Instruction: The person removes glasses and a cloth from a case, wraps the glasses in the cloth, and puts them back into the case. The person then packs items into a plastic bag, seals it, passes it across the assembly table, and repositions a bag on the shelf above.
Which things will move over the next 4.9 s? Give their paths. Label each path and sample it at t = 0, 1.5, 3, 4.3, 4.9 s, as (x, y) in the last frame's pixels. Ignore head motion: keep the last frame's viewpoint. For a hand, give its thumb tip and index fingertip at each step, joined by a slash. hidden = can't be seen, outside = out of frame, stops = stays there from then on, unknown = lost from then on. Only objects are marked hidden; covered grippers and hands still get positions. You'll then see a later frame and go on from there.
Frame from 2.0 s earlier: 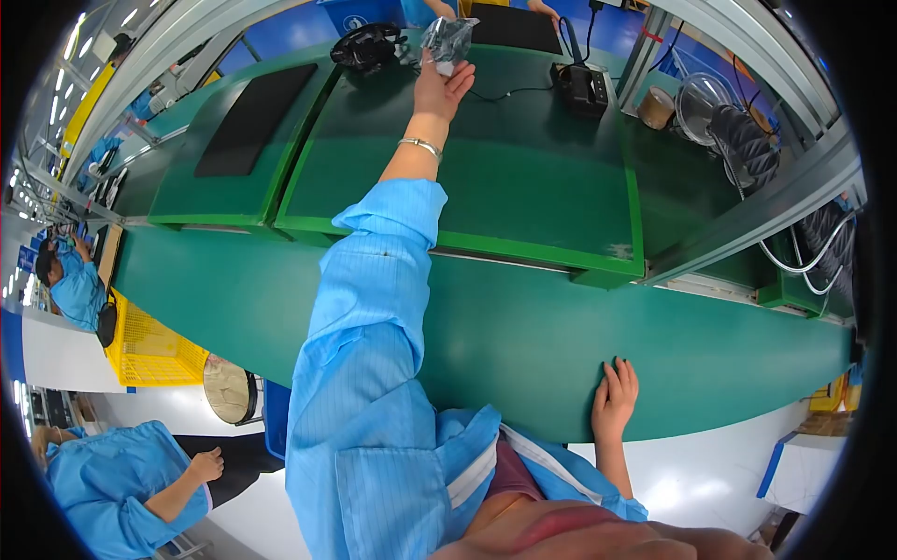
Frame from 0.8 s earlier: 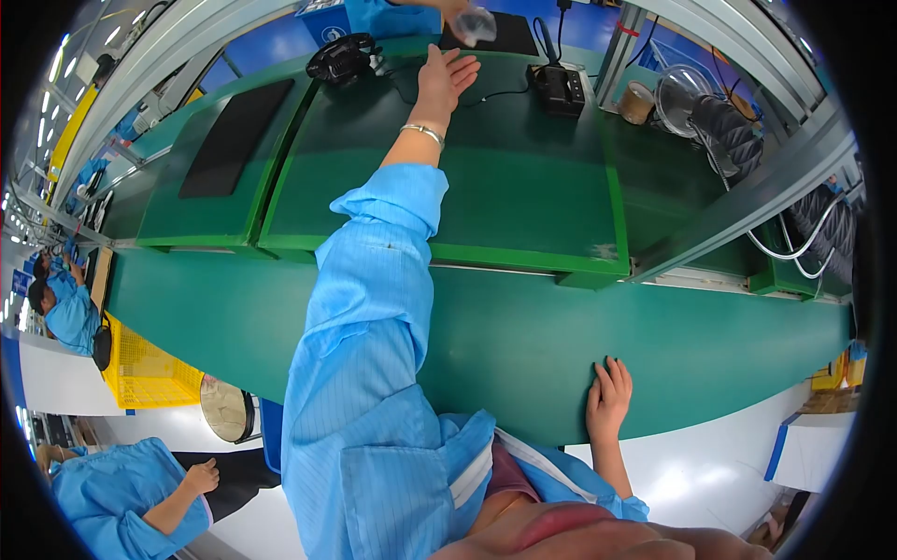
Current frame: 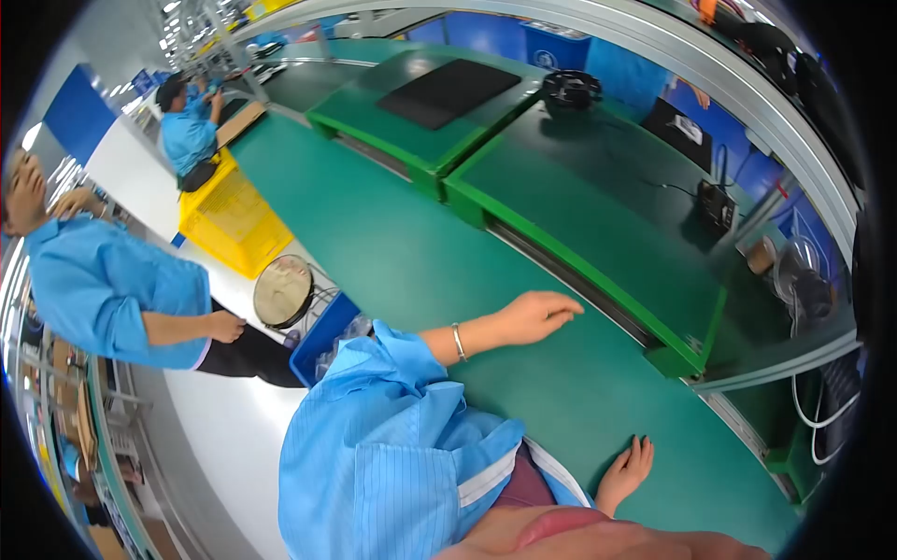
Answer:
right hand: (630, 454)/(637, 441) (628, 459)/(640, 447) (631, 457)/(642, 446) (625, 461)/(639, 447) (640, 521)/(659, 509)

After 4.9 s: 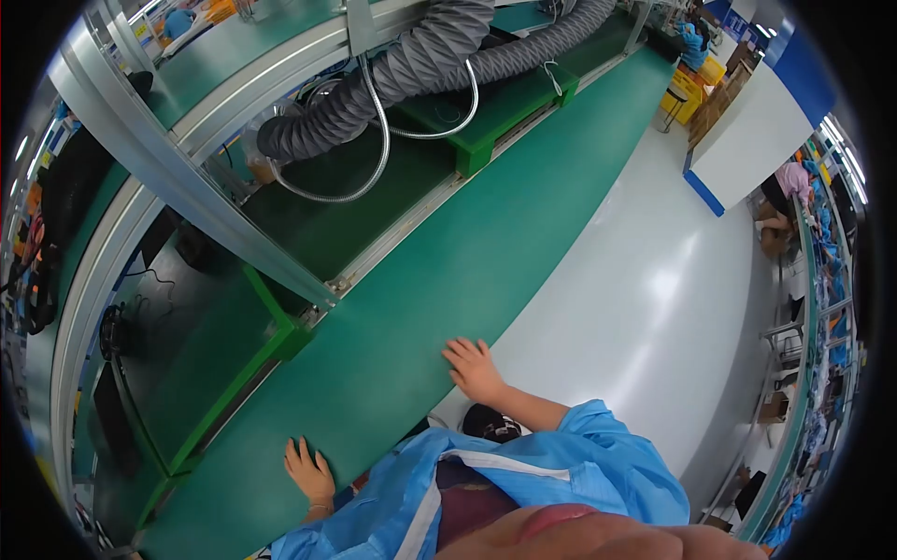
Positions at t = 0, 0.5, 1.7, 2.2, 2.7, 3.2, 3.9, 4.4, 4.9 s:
left hand: (318, 455)/(301, 440) (312, 451)/(294, 436) (350, 427)/(318, 423) (372, 407)/(333, 415) (376, 409)/(332, 416) (374, 412)/(333, 420) (373, 412)/(334, 420) (372, 405)/(333, 416) (373, 404)/(332, 415)
right hand: (450, 375)/(443, 353) (480, 400)/(450, 359) (516, 299)/(509, 271) (526, 281)/(531, 247) unknown

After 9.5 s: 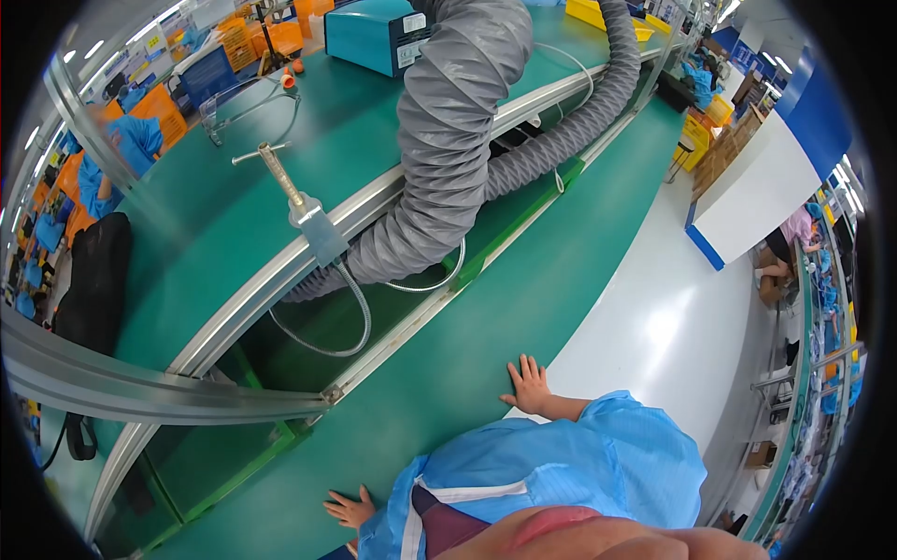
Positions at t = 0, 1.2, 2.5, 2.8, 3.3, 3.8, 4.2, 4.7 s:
left hand: (362, 487)/(328, 493) (357, 483)/(323, 491) (351, 481)/(320, 488) (363, 486)/(327, 493) (327, 500)/(307, 495) unknown
right hand: (502, 398)/(512, 364) (503, 397)/(511, 365) (505, 396)/(514, 364) (506, 399)/(510, 362) (462, 430)/(450, 414) (152, 519)/(128, 469) (82, 361)/(113, 313) (93, 348)/(105, 310)

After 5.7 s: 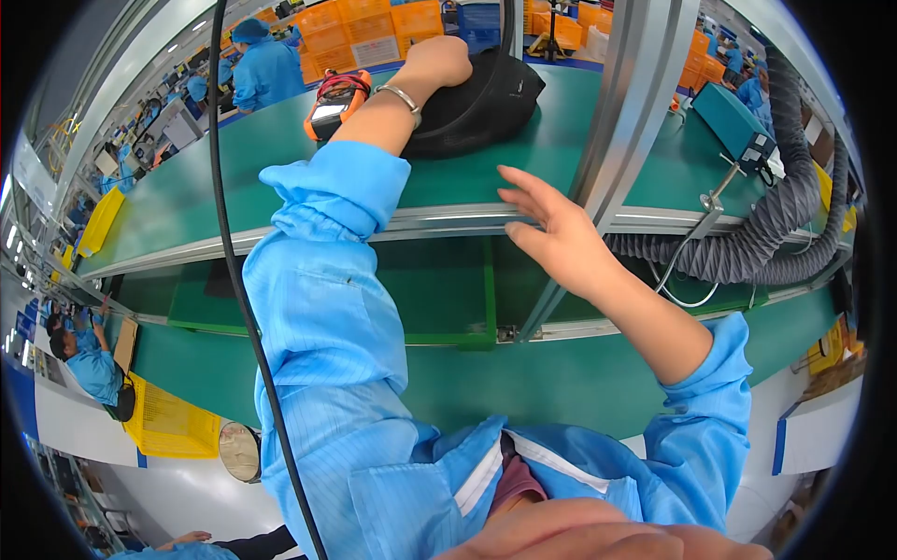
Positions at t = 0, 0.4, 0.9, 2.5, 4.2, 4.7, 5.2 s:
black mesh waist bag: (474, 104) (445, 78) (397, 41) outside hidden hidden hidden
left hand: (467, 62)/(453, 59) (443, 23)/(429, 20) outside unknown
right hand: (515, 229)/(508, 171) (512, 202)/(523, 151) (438, 34)/(409, 33) outside unknown

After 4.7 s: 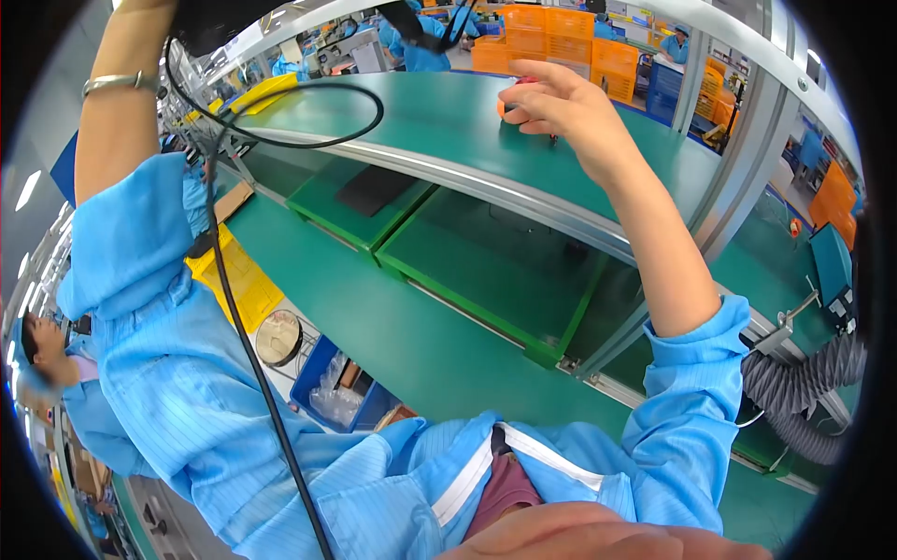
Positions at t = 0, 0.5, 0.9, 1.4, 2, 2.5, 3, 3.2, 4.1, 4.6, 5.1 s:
black mesh waist bag: (224, 20) (153, 175) (330, 304) (479, 364) (504, 394) (515, 398) (527, 408) (527, 408) hidden hidden (526, 431)
right hand: (520, 94)/(518, 65) (382, 165)/(399, 138) (427, 324)/(428, 296) (542, 402)/(544, 388) (560, 433)/(560, 424) (552, 445)/(556, 433) (549, 490)/(557, 480) (554, 496)/(564, 486) (593, 539)/(600, 526) outside unknown

